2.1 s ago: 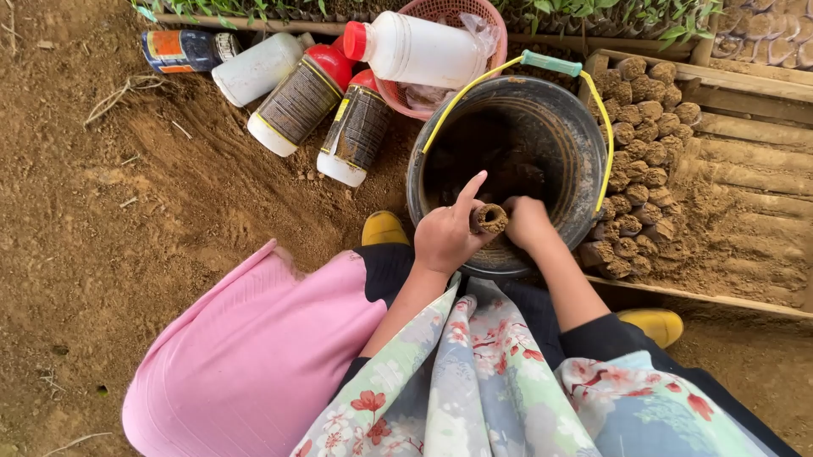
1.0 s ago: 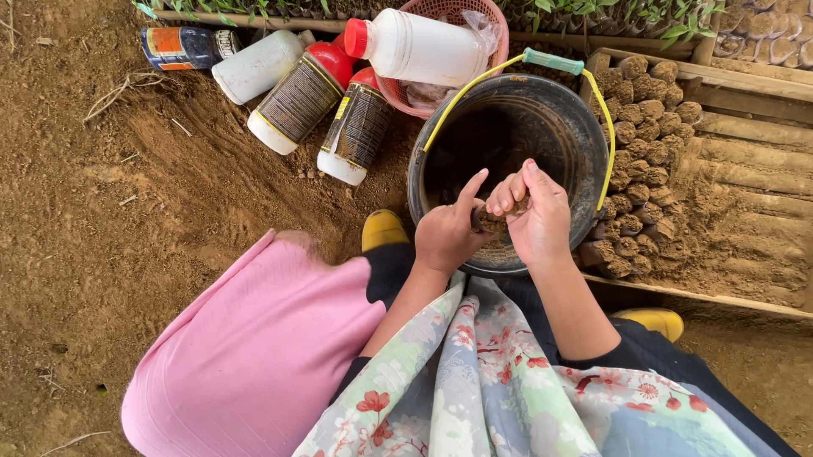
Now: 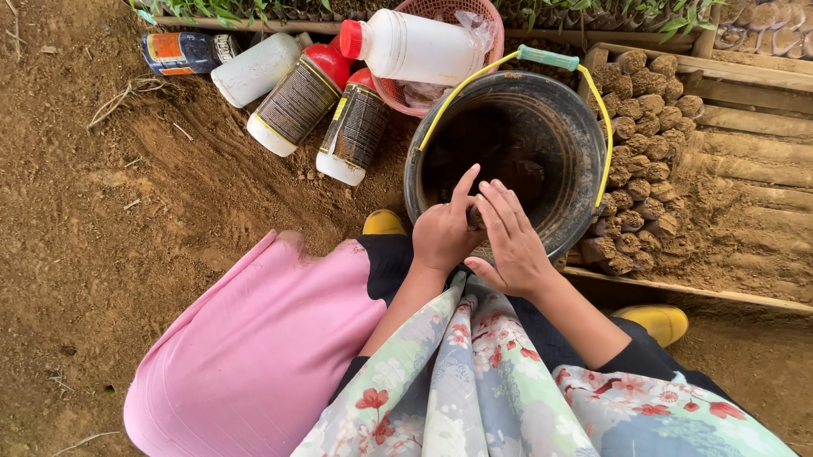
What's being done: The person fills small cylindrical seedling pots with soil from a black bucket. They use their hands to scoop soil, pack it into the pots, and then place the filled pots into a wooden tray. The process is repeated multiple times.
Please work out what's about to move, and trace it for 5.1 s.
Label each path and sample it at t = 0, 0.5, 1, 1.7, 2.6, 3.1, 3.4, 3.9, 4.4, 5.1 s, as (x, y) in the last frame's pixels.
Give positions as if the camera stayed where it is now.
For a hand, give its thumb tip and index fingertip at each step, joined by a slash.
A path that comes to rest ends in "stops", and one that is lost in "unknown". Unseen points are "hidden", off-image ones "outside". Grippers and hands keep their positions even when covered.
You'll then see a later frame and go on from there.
small clear plastic seedling pot: (476, 216) (471, 217) (486, 215) (510, 211) (599, 235) (595, 234) (588, 238) stops
left hand: (484, 212)/(477, 160) (468, 208)/(471, 162) (469, 209)/(470, 160) (487, 223)/(481, 168) (487, 212)/(479, 166) (485, 210)/(477, 165) (486, 210)/(479, 167) (484, 212)/(480, 169) stops
right hand: (463, 262)/(477, 195) (450, 258)/(468, 196) (476, 236)/(488, 184) (491, 222)/(497, 193) (573, 242)/(592, 232) (571, 243)/(589, 233) (569, 252)/(595, 228) (561, 255)/(596, 234) (561, 246)/(603, 230) (580, 207)/(618, 208)

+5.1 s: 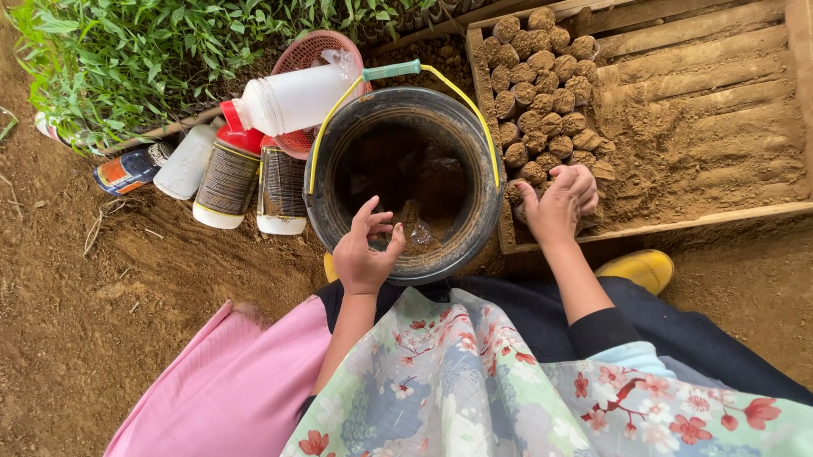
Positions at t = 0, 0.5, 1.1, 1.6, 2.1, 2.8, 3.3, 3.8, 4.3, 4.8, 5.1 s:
small clear plastic seedling pot: (420, 234) (420, 234) (427, 235) (420, 221) (413, 218) (397, 209) (395, 215) (403, 213) (388, 226) stops
left hand: (394, 226)/(375, 195) (369, 218)/(366, 195) (370, 222)/(379, 206) (382, 228)/(388, 205) (401, 230)/(396, 213) (393, 228)/(383, 203) (387, 223)/(379, 203) (384, 222)/(377, 203) (396, 227)/(371, 188) (402, 224)/(378, 194) (406, 228)/(377, 193)
right hand: (517, 182)/(554, 171) (477, 171)/(468, 168) (441, 243)/(436, 220) (432, 213)/(435, 214) (436, 208)/(435, 198) (409, 222)/(409, 212) (411, 204)/(418, 210) (425, 217)/(424, 211) (407, 242)/(406, 241) (401, 235)/(400, 207) (410, 225)/(396, 206)

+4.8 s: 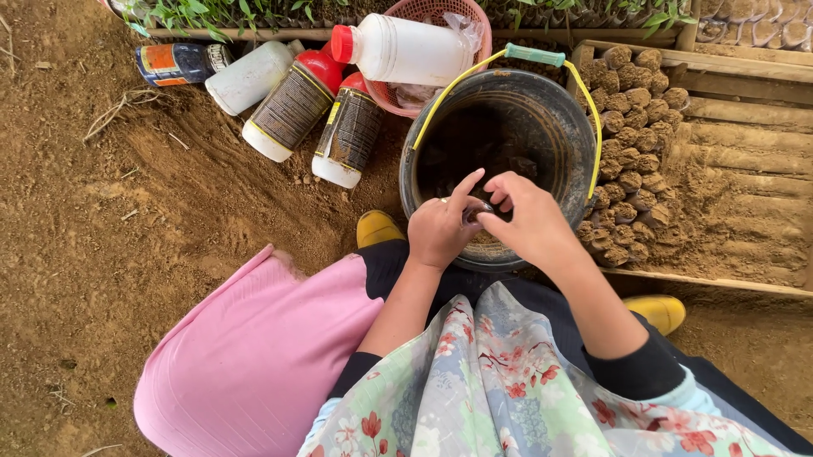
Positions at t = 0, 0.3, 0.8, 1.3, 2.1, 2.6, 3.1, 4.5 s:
left hand: (483, 208)/(479, 171) (484, 213)/(479, 170) (479, 206)/(481, 187) (491, 215)/(483, 197) (489, 219)/(481, 203) (486, 219)/(482, 204) (487, 212)/(480, 208) (483, 212)/(484, 191)
right hand: (484, 218)/(489, 191) (492, 212)/(487, 190) (477, 228)/(495, 221) (495, 195)/(490, 191) (535, 148)/(522, 175) (521, 157)/(512, 190) (523, 159)/(509, 190) (541, 219)/(494, 209)

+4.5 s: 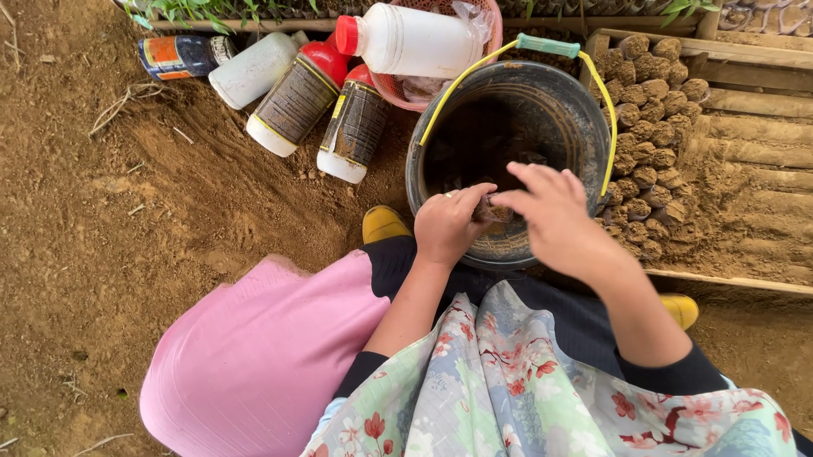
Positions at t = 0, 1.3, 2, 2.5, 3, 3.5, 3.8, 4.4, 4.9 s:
left hand: (487, 208)/(488, 187) (483, 206)/(484, 185) (483, 209)/(484, 190) (483, 204)/(486, 192) (484, 213)/(487, 189) (488, 215)/(485, 190) (481, 210)/(484, 186) (485, 213)/(476, 201) (484, 222)/(474, 207)
right hand: (547, 216)/(498, 205) (568, 145)/(548, 168) (550, 149)/(532, 183) (547, 159)/(516, 193) (522, 188)/(506, 205) (479, 208)/(493, 224) (473, 230)/(499, 223) (461, 250)/(494, 227) (461, 249)/(495, 228)

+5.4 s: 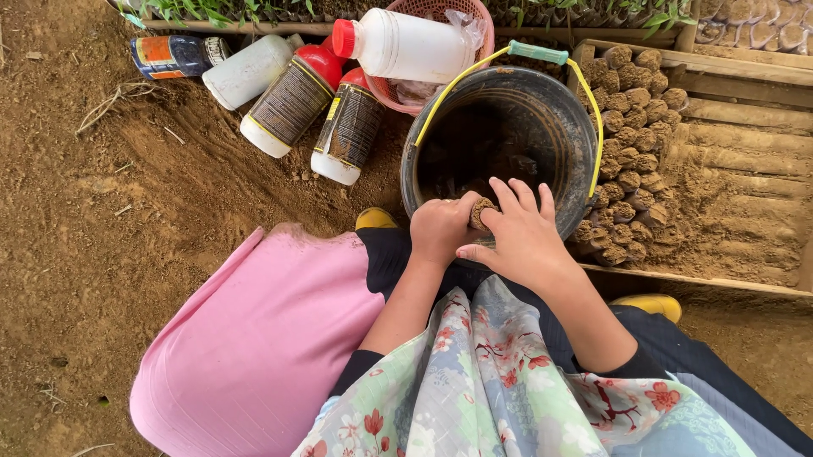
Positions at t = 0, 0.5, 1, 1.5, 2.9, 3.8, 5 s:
small clear plastic seedling pot: (481, 215) (484, 215) (484, 217) (487, 213) (490, 212) (490, 213) (672, 216)
left hand: (483, 225)/(470, 206) (488, 226)/(473, 209) (491, 230)/(474, 209) (487, 229)/(477, 206) (485, 231)/(476, 207) (478, 216)/(480, 201) (489, 209)/(483, 198)
right hand: (462, 253)/(490, 229) (535, 188)/(523, 189) (480, 211)/(478, 204) (561, 149)/(542, 173) (511, 224)/(486, 186) (482, 239)/(498, 181) (621, 227)/(649, 204)

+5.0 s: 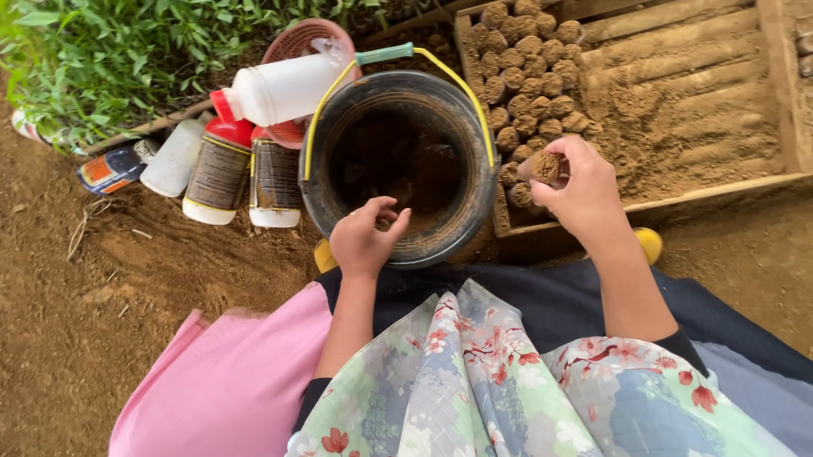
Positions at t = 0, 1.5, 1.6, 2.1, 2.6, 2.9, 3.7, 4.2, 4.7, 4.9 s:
small clear plastic seedling pot: (546, 168) (526, 220) (528, 223) (528, 223) (528, 223) (528, 223) (528, 223) (528, 223) hidden hidden
small clear plastic seedling pot: hidden hidden hidden hidden hidden hidden (433, 199) (405, 199) (403, 206) (406, 209)
left hand: (404, 214)/(393, 207) (391, 211)/(389, 215) (392, 210)/(389, 214) (387, 209)/(387, 213) (360, 212)/(369, 194) (344, 223)/(355, 191) (363, 220)/(376, 203) (398, 214)/(383, 209) stops
right hand: (533, 187)/(551, 156) (533, 227)/(537, 227) (537, 227)/(541, 228) (554, 209)/(559, 209) (458, 198)/(442, 199) (417, 197)/(416, 185) (442, 196)/(439, 190) (411, 201)/(416, 199) (414, 208)/(412, 179) (414, 202)/(405, 197)

